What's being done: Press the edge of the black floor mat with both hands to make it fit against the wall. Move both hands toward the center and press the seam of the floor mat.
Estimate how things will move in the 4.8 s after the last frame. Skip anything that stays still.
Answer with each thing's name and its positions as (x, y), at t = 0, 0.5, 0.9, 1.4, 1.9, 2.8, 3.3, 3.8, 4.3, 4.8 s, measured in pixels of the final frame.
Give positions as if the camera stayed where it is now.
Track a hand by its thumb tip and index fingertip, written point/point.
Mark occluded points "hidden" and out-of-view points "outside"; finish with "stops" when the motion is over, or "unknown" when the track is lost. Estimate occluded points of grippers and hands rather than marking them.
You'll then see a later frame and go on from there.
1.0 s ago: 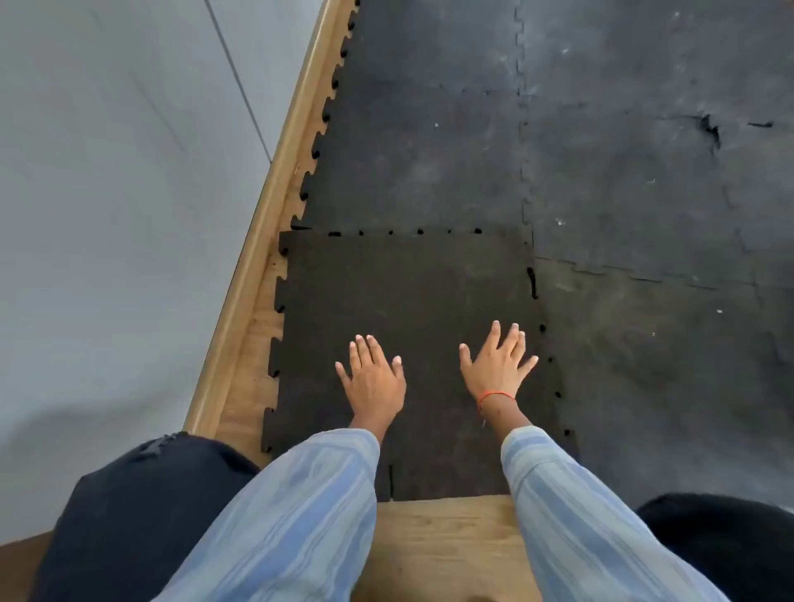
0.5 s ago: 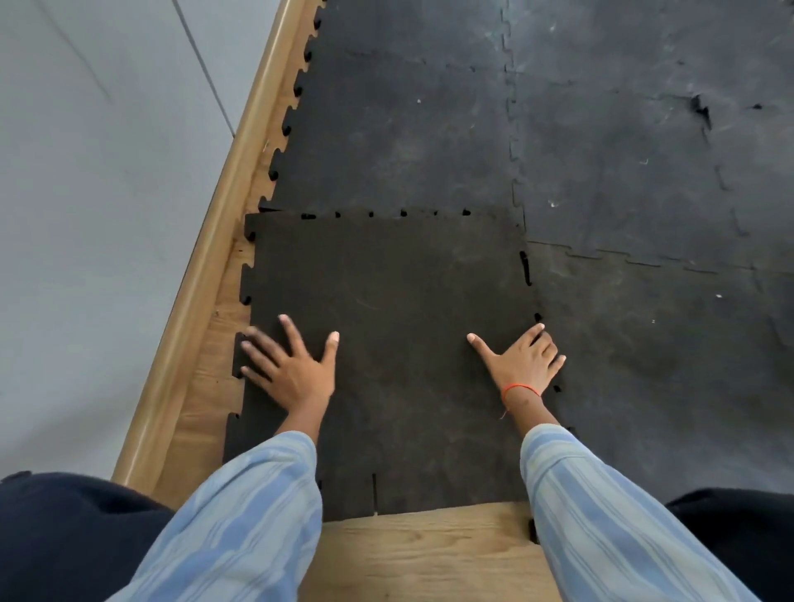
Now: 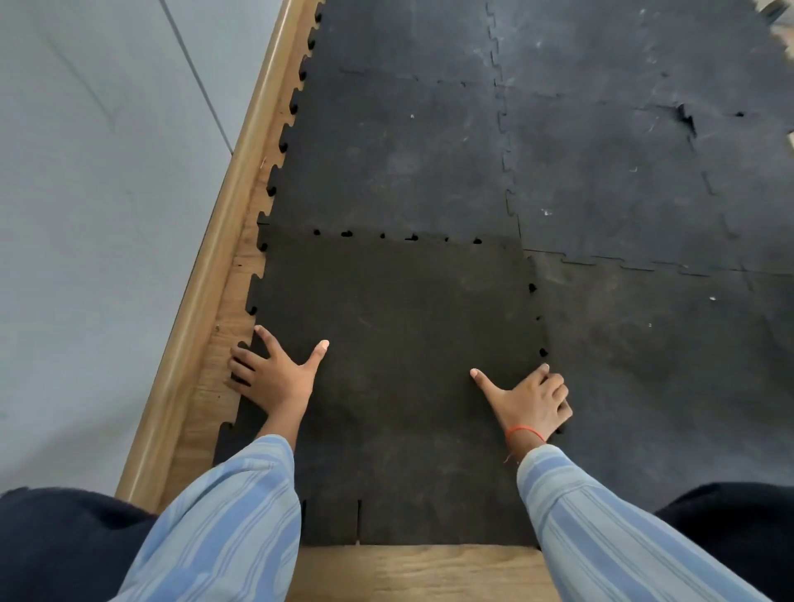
black interlocking floor mat tile: (395, 370) (392, 375) (391, 373) (390, 371) (382, 371) (380, 368) (377, 369) (381, 363) stops
left hand: (325, 343)/(258, 330) (320, 344)/(252, 328) (316, 346)/(246, 331) (318, 340)/(246, 327) (313, 341)/(242, 328) (391, 354)/(336, 328) (394, 352)/(342, 328) (426, 366)/(385, 331) stops
right hand: (473, 371)/(548, 370) (468, 377)/(541, 383) (472, 363)/(535, 377) (473, 357)/(527, 376) (466, 371)/(533, 372) (465, 383)/(523, 364) (491, 393)/(541, 374) (508, 382)/(546, 363) (517, 373)/(554, 355) (516, 445)/(552, 424)

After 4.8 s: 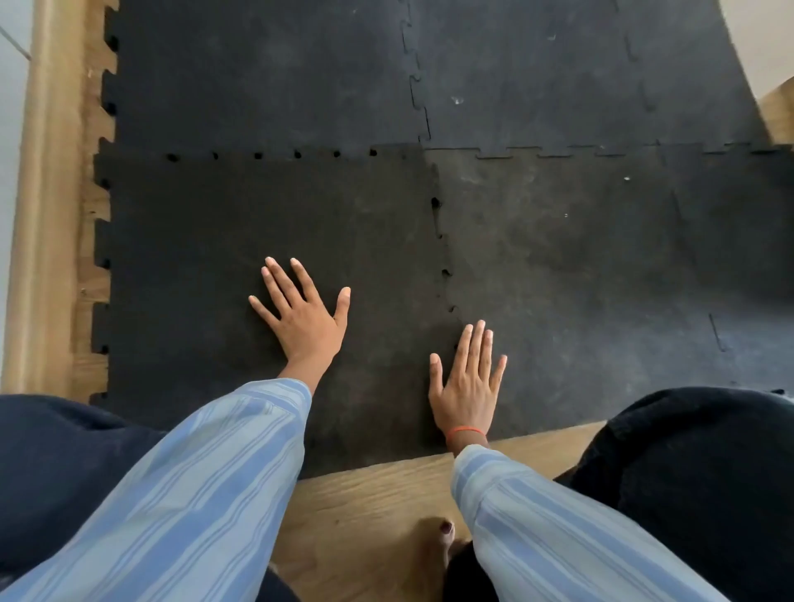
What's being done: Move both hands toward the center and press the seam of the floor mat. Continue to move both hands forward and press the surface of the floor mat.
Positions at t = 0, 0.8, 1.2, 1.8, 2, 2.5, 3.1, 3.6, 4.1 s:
left hand: (343, 291)/(290, 268) (350, 280)/(303, 241) (356, 237)/(317, 184) (335, 245)/(310, 169) (287, 255)/(278, 167) (276, 249)/(246, 165) (204, 252)/(170, 167) (287, 271)/(287, 178) (292, 274)/(304, 179)
right hand: (438, 357)/(473, 330) (398, 264)/(430, 232) (392, 204)/(417, 172) (368, 192)/(370, 148) (327, 201)/(318, 158) (317, 200)/(309, 155) (261, 231)/(239, 153) (373, 239)/(412, 161) (380, 238)/(384, 147)

